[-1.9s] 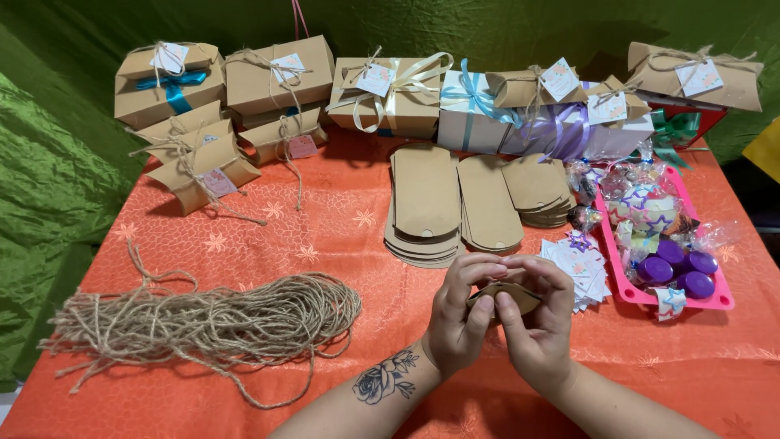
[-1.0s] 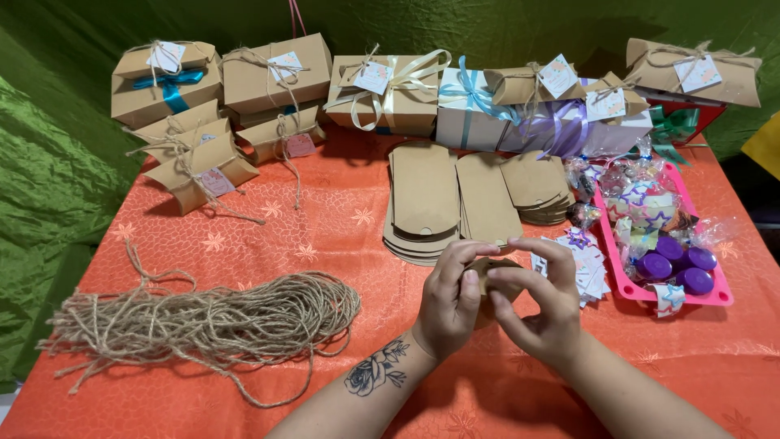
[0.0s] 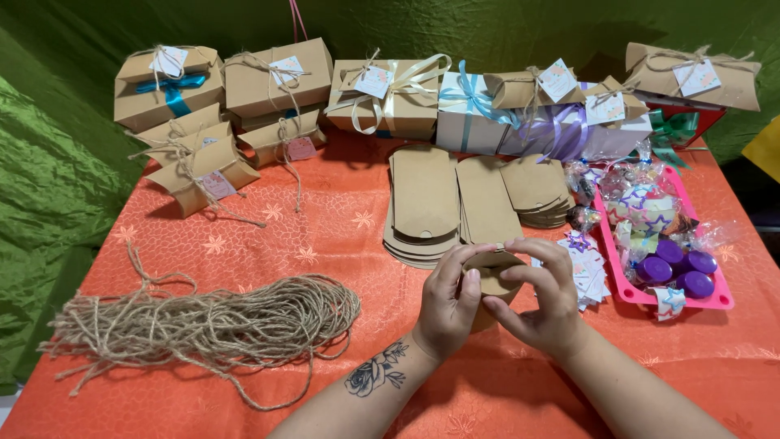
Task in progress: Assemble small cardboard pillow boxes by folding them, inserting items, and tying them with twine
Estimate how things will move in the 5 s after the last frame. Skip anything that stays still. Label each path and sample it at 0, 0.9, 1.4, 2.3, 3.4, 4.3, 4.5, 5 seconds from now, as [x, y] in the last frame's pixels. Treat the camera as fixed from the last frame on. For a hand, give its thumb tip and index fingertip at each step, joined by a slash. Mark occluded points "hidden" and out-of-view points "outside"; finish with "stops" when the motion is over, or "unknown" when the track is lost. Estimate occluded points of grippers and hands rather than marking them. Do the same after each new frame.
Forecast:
kraft cardboard pillow box: [492, 283] [497, 290] [498, 296] [489, 298] [493, 295] stops
left hand: [471, 270]/[490, 248] [480, 288]/[490, 264] [488, 288]/[492, 282] [482, 283]/[478, 283] stops
right hand: [485, 293]/[502, 273] [517, 280]/[514, 264] [518, 279]/[507, 278] [509, 289]/[503, 281] [496, 294]/[496, 282] stops

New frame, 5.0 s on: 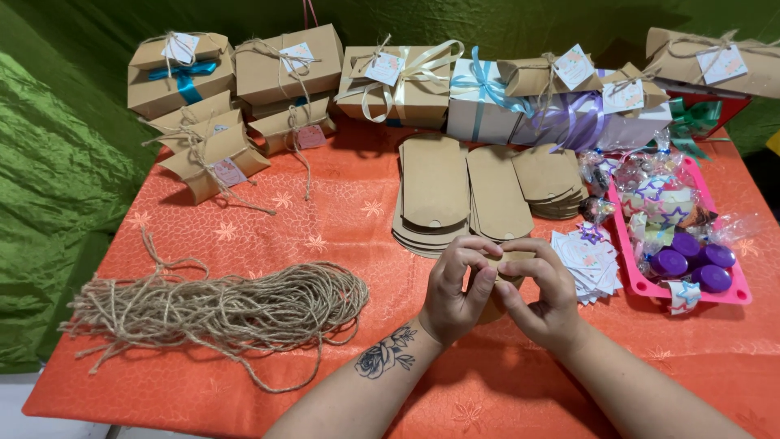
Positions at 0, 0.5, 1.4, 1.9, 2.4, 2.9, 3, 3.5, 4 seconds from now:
kraft cardboard pillow box: [501, 280] [501, 277] [496, 267] [515, 215] [492, 198] [481, 207] [477, 211] [494, 234] [487, 277]
left hand: [490, 268]/[484, 274] [490, 268]/[483, 274] [489, 265]/[491, 236] [457, 235]/[457, 224] [444, 224]/[439, 209] [425, 208]/[414, 190] [424, 202]/[422, 178] [434, 214]/[444, 204] [427, 250]/[432, 249]
right hand: [502, 281]/[502, 269] [502, 281]/[501, 268] [499, 274]/[518, 256] [563, 237]/[586, 231] [537, 224]/[542, 205] [532, 221]/[528, 207] [536, 222]/[525, 215] [547, 219]/[531, 203] [538, 264]/[521, 252]

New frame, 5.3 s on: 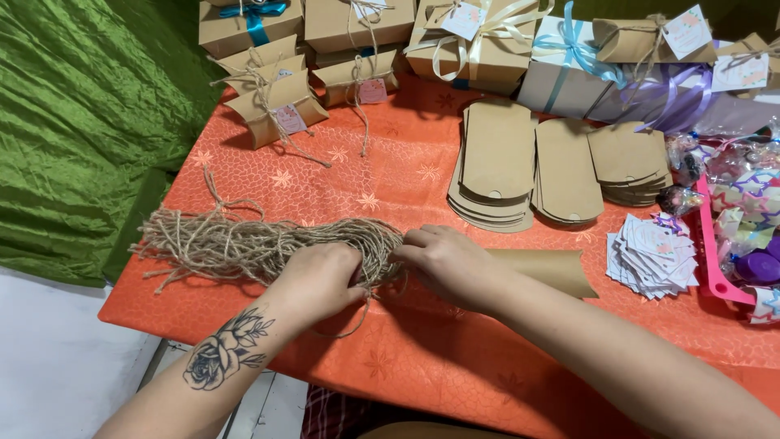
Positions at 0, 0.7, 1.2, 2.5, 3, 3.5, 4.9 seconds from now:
single strand of jute twine: hidden [394, 169] [611, 119] [616, 192] [628, 190] [636, 177] [535, 310]
left hand: [363, 289]/[345, 280] [333, 204]/[341, 199] [452, 170]/[465, 175] [476, 210]/[480, 216] [465, 208]/[468, 213] [452, 212]/[455, 216] [540, 299]/[539, 235]
right hand: [408, 266]/[402, 260] [458, 154]/[450, 143] outside [777, 148]/[750, 133] unknown

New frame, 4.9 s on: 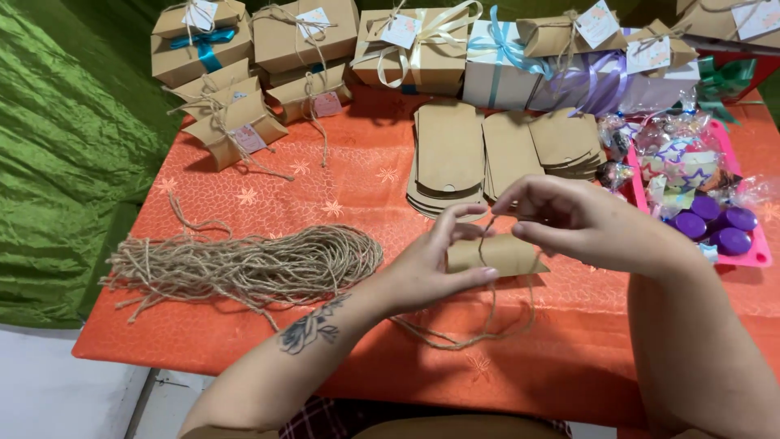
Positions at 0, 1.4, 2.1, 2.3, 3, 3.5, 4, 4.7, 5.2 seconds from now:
kraft cardboard pillow box: [494, 256] [490, 264] [487, 262] [486, 260] [482, 231] [487, 234] [478, 232] [470, 224] [475, 225]
single strand of jute twine: [487, 287] [493, 319] [491, 320] [489, 320] [494, 317] [485, 319] [510, 267] [484, 262] [478, 265]
left hand: [489, 276]/[486, 218] [431, 264]/[427, 263] [444, 283]/[426, 263] [442, 281]/[427, 263] [442, 245]/[449, 239] [420, 218]/[430, 215] [442, 233]/[463, 215] [477, 240]/[483, 222] [478, 243]/[477, 229]
right hand: [518, 229]/[496, 219] [561, 249]/[550, 256] [530, 261]/[544, 269] [528, 258]/[544, 269] [532, 229]/[516, 238] [542, 222]/[532, 224] [514, 230]/[500, 217] [492, 237]/[484, 225] [488, 250]/[478, 236]

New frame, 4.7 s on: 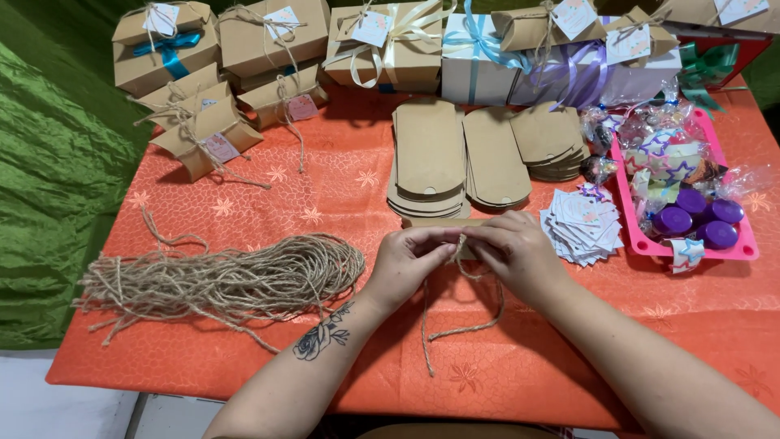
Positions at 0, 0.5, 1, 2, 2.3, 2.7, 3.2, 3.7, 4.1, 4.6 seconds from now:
single strand of jute twine: [466, 268] [459, 270] [455, 265] [455, 272] [456, 260] [441, 250] [449, 224] stops
left hand: [457, 246]/[463, 227] [459, 247]/[458, 233] [460, 251]/[453, 230] [452, 262]/[460, 233] [449, 256]/[455, 222] [428, 235]/[433, 210] [410, 223]/[413, 212] [409, 223]/[410, 218] [405, 219]/[405, 218] [404, 225]/[403, 227]
right hand: [474, 241]/[464, 229] [469, 255]/[458, 241] [465, 255]/[455, 237] [467, 247]/[461, 241] [484, 246]/[458, 226] [484, 229]/[469, 221] [491, 216]/[494, 215] [514, 203]/[511, 203] [523, 213]/[524, 214] [517, 205]/[518, 214]

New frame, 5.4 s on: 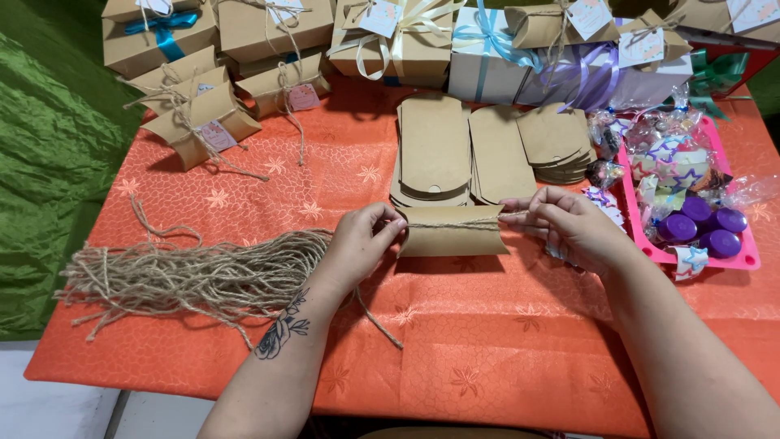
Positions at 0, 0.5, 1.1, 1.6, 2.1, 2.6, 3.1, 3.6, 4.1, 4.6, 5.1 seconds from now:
single strand of jute twine: [451, 224] [451, 237] [456, 220] [456, 220] [475, 223] [503, 208] [503, 200] [500, 210] [472, 222] [487, 206] [489, 214]
small white printed gift tag: hidden hidden hidden hidden hidden hidden [572, 173] [541, 209] [531, 209] [540, 197] [527, 198]
left hand: [403, 225]/[404, 225] [402, 232]/[401, 232] [423, 241]/[424, 221] [540, 294]/[551, 276] [541, 280]/[563, 269] [500, 213]/[515, 217] [501, 206]/[509, 201] [504, 211]/[512, 200] [486, 188]/[485, 190] [489, 196]/[499, 201] [492, 206]/[499, 199]
right hand: [530, 210]/[531, 216] [526, 218]/[522, 224] [567, 181]/[529, 180] [664, 201]/[680, 190] [662, 202]/[665, 192] [576, 235]/[582, 216] [591, 180]/[589, 179] [550, 207]/[550, 212] [547, 207]/[546, 214] [543, 199]/[532, 191] [539, 204]/[525, 185]

